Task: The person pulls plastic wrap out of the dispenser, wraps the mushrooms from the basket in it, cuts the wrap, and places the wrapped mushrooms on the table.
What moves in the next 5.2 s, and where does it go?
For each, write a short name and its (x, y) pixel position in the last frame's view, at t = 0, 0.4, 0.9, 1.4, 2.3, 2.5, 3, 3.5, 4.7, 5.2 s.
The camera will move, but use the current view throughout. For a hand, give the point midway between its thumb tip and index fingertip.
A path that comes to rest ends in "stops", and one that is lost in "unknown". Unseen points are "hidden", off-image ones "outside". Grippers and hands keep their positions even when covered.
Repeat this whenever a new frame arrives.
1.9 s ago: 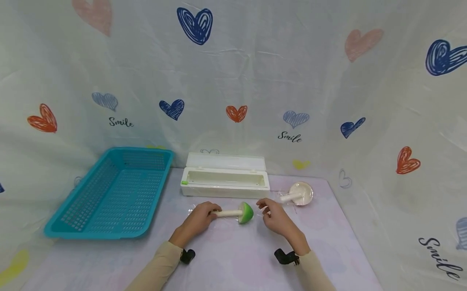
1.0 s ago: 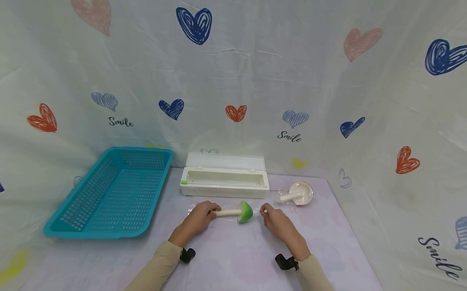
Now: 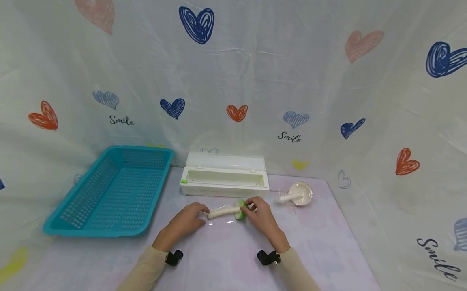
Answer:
green-capped mushroom: (231, 211) (229, 210) (228, 209) (229, 209) (231, 203) (230, 201) (229, 194) (232, 188) (233, 180) (233, 174)
clear plastic wrap sheet: (223, 214) (217, 213) (221, 210) (223, 210) (226, 203) (225, 200) (225, 193) (226, 186) (227, 179) (228, 175)
left hand: (204, 222) (190, 233) (201, 211) (203, 206) (210, 208) (210, 205) (210, 198) (213, 190) (212, 182) (211, 175)
right hand: (241, 209) (239, 207) (237, 207) (238, 207) (243, 199) (242, 201) (237, 196) (237, 189) (239, 182) (240, 177)

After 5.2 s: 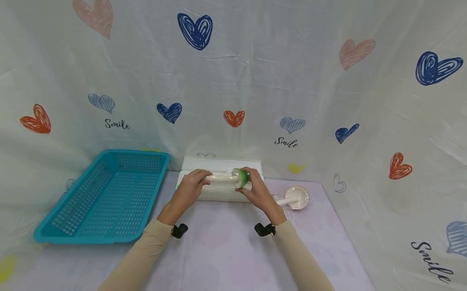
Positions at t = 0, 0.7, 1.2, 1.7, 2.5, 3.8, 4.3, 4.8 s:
green-capped mushroom: (231, 178) (229, 199) (228, 208) (223, 208) (213, 211) stops
clear plastic wrap sheet: (225, 179) (222, 197) (223, 207) (218, 208) (197, 211) stops
left hand: (208, 179) (209, 198) (206, 213) (201, 208) (181, 186) stops
right hand: (237, 181) (238, 201) (233, 210) (229, 205) (215, 188) (176, 185) (181, 188) (185, 188)

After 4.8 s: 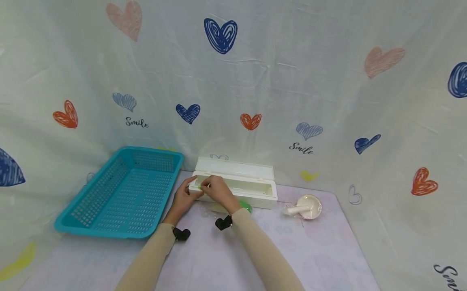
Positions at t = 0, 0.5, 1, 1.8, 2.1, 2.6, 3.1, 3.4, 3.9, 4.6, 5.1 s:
small green slide cutter: (201, 188) (204, 188) (208, 189) (221, 189) (227, 190) (233, 191) (240, 192) (246, 193) (257, 194) (264, 194) (268, 195)
right hand: (197, 188) (202, 189) (205, 190) (218, 192) (225, 193) (231, 193) (238, 194) (245, 194) (253, 196) (263, 197) (267, 197)

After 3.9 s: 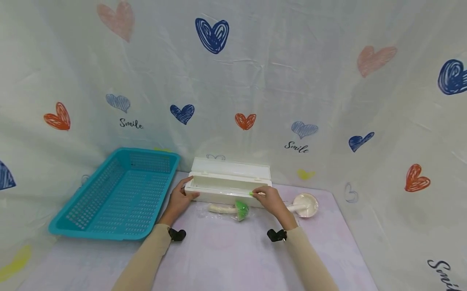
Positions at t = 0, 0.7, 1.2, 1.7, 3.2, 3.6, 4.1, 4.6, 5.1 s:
green-capped mushroom: (231, 210) (231, 210) (231, 210) (231, 210) (231, 210) (232, 213) (232, 212) (232, 223) (230, 227)
clear plastic wrap sheet: (225, 209) (225, 209) (225, 209) (225, 209) (225, 209) (229, 217) (230, 216) (231, 228) (227, 230)
small green slide cutter: (252, 193) (260, 193) (264, 194) (265, 194) (271, 195) stops
left hand: (191, 186) (192, 186) (192, 186) (192, 185) (194, 202) (208, 209) (213, 213) (210, 225) (207, 226)
right hand: (249, 196) (259, 196) (263, 196) (265, 197) (255, 210) (244, 213) (240, 217) (238, 222) (244, 223)

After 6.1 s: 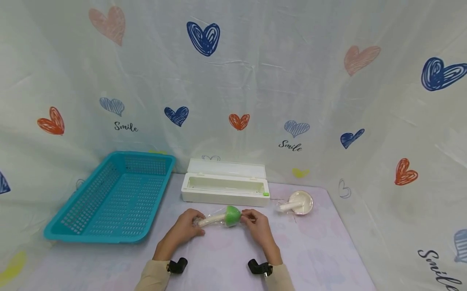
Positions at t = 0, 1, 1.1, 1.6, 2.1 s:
green-capped mushroom: (223, 217) (226, 218) (227, 218) (239, 219) (260, 220)
clear plastic wrap sheet: (220, 217) (223, 219) (224, 219) (236, 219) (257, 220)
left hand: (201, 226) (201, 227) (203, 226) (214, 225) (234, 228)
right hand: (239, 219) (240, 216) (241, 216) (253, 219) (273, 220)

